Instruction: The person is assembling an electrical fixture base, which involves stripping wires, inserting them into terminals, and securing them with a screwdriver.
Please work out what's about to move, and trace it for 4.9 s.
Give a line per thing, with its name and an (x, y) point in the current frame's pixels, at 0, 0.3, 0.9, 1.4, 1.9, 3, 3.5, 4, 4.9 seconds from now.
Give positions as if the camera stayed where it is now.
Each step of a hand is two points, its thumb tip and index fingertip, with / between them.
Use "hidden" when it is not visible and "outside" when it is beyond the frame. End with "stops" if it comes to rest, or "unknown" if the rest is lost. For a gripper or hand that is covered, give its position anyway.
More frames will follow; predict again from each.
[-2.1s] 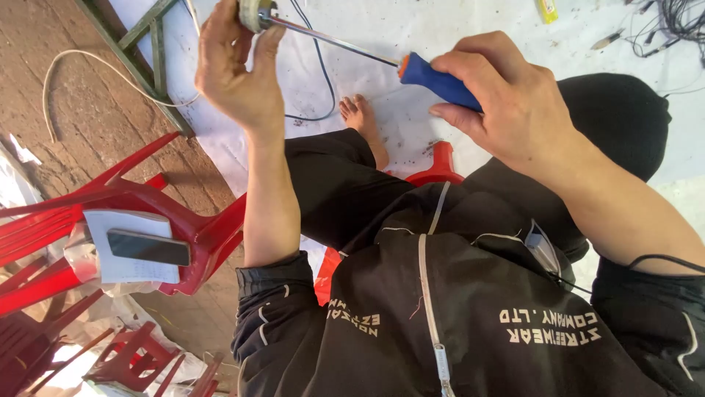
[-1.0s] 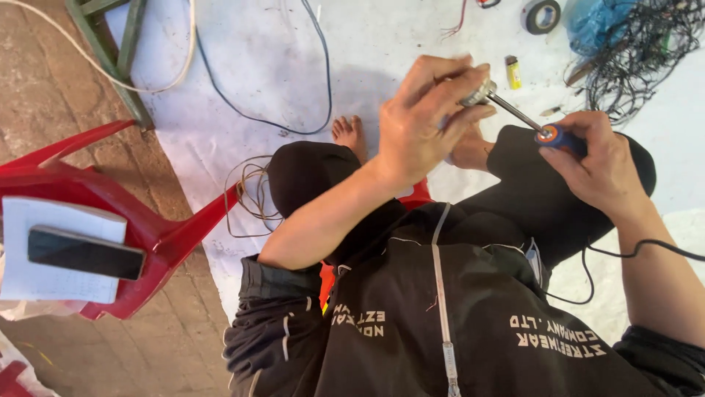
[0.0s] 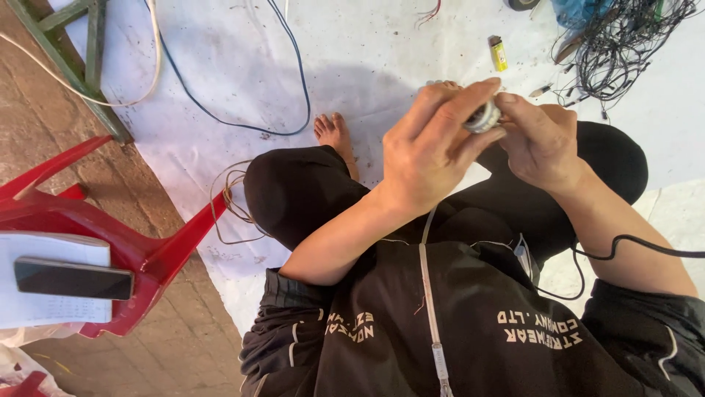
round white lamp socket base with metal terminals: (481, 115) (521, 126) (517, 158) (511, 157) (513, 163) (509, 164) (509, 161) (499, 169) (495, 168)
left hand: (504, 124)/(490, 84) (520, 116)/(542, 97) (524, 157)/(544, 141) (511, 157)/(523, 141) (512, 170)/(517, 134) (504, 174)/(513, 155) (511, 173)/(519, 167) (497, 168)/(519, 156) (496, 171)/(507, 179)
right hand: (496, 119)/(499, 93) (503, 123)/(504, 106) (516, 139)/(516, 132) (510, 138)/(515, 135) (508, 153)/(517, 149) (507, 155)/(518, 155) (492, 163)/(511, 149) (484, 162)/(498, 159) (481, 160)/(486, 160)

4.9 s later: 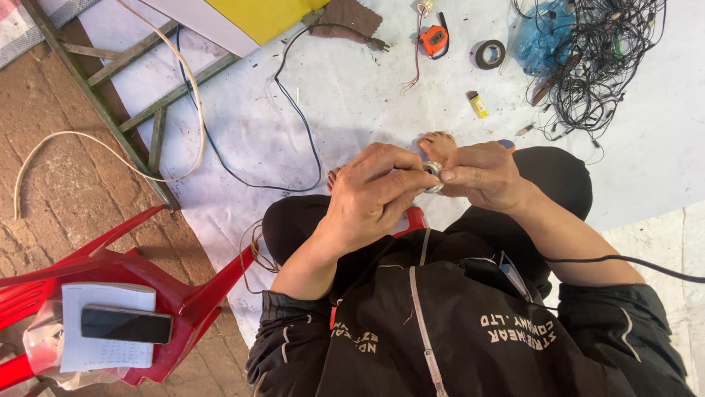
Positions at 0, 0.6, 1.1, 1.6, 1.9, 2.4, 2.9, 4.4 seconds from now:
left hand: (423, 176)/(431, 180) (422, 170)/(432, 171) (418, 171)/(428, 173) (417, 166)/(427, 165) (416, 165)/(425, 176) (426, 164)/(432, 167) (444, 186)/(436, 174) (441, 183)/(424, 174)
right hand: (435, 178)/(428, 173) (433, 177)/(426, 173) (432, 177)/(423, 174) (435, 173)/(427, 169) (435, 175)/(425, 171) (451, 160)/(432, 161) (454, 164)/(438, 165) (438, 170)/(439, 153)

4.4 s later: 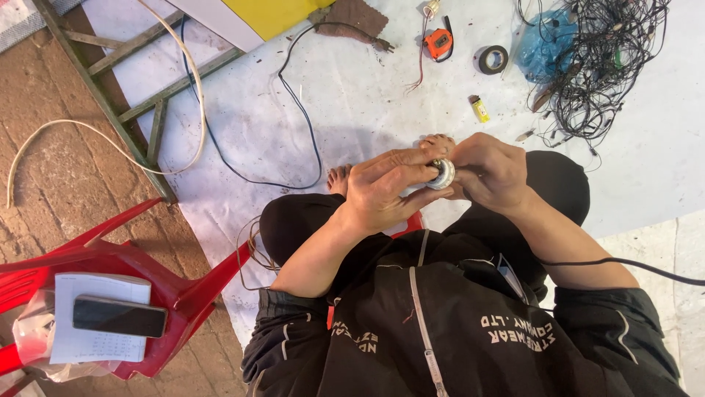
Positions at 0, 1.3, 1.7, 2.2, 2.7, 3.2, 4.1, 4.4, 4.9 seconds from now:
blue and orange screwdriver: hidden hidden (489, 176) (486, 143) (484, 144) (486, 136) (503, 127) (507, 124) (514, 116)
round white lamp socket base with metal terminals: (439, 174) (448, 163) (447, 163) (401, 146) (399, 148) (394, 145) (389, 143) (388, 145) (398, 146)
left hand: (448, 182)/(432, 173) (466, 174)/(449, 160) (462, 171)/(447, 159) (414, 159)/(393, 147) (417, 160)/(390, 158) (411, 159)/(383, 156) (409, 160)/(378, 156) (407, 158)/(377, 157) (414, 160)/(386, 162)
right hand: (444, 170)/(445, 153) (473, 166)/(466, 174) (475, 184)/(477, 162) (476, 152)/(488, 136) (472, 155)/(496, 133) (479, 165)/(507, 119) (520, 145)/(529, 113) (558, 111)/(533, 111) (550, 114)/(540, 102)

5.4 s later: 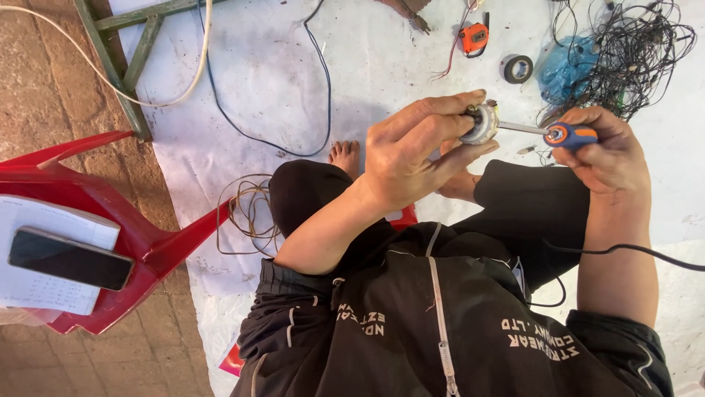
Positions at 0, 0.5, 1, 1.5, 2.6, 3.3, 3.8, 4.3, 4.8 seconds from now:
blue and orange screwdriver: (550, 133) (550, 134) (540, 134) (520, 140) (487, 144) (565, 116) (534, 128) (528, 128) (526, 137)
round white lamp socket base with metal terminals: (479, 124) (478, 119) (482, 115) (450, 109) (429, 66) (448, 91) (475, 132) (468, 136) (466, 139)
left hand: (489, 142)/(464, 136) (487, 140)/(464, 131) (486, 140)/(480, 99) (469, 140)/(460, 82) (417, 76)/(437, 43) (456, 120)/(454, 48) (475, 150)/(484, 112) (475, 158)/(474, 114) (466, 152)/(476, 115)
right hand: (579, 156)/(574, 125) (591, 149)/(570, 128) (549, 160)/(550, 132) (519, 153)/(537, 136) (501, 179)/(497, 152) (514, 150)/(529, 142) (474, 149)/(480, 131) (476, 139)/(477, 133) (476, 149)/(479, 133)

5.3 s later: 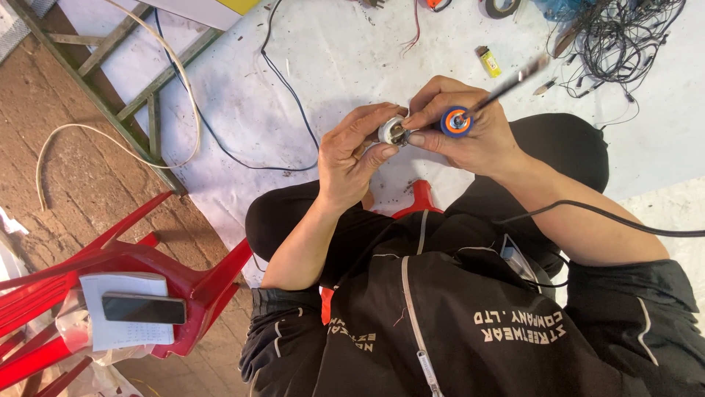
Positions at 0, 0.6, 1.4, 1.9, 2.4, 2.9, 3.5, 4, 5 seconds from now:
blue and orange screwdriver: (464, 117) (456, 87) (445, 107) (427, 119) (437, 108) (458, 101) (446, 113) (441, 111) (448, 94)
round white lamp socket base with metal terminals: (393, 132) (366, 119) (304, 106) (301, 108) (294, 111) (359, 128) (384, 136) (384, 133) (336, 90)
left hand: (396, 146)/(393, 106) (367, 134)/(368, 99) (311, 120)/(299, 86) (330, 124)/(286, 98) (316, 131)/(281, 98) (382, 151)/(355, 108) (404, 142)/(387, 115) (401, 139)/(388, 110) (308, 94)/(347, 75)
right hand: (408, 139)/(411, 126) (437, 135)/(433, 85) (432, 141)/(432, 94) (418, 154)/(413, 113) (432, 139)/(424, 108) (421, 144)/(429, 125) (406, 145)/(409, 137) (407, 146)/(411, 140) (412, 132)/(414, 116)

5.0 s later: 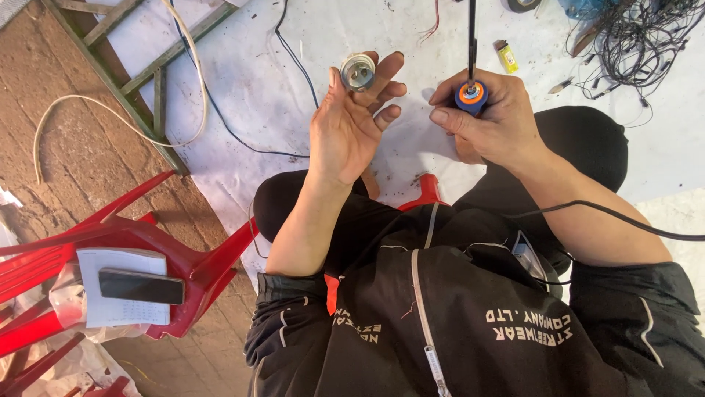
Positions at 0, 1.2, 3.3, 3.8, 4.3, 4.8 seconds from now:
blue and orange screwdriver: (471, 84) (455, 94) (482, 54) (482, 54) (482, 54) hidden
round white lamp socket base with metal terminals: (358, 72) (423, 102) (354, 88) (348, 58) (391, 62) (374, 68)
cream socket housing with red wires: hidden hidden hidden outside (448, 28) (416, 46)
left hand: (329, 74)/(371, 56) (414, 108)/(423, 84) (331, 81)/(354, 75) (332, 58)/(349, 40) (379, 79)/(377, 35) (360, 79)/(366, 46)
right hand: (433, 121)/(437, 105) (434, 113)/(431, 83) unknown

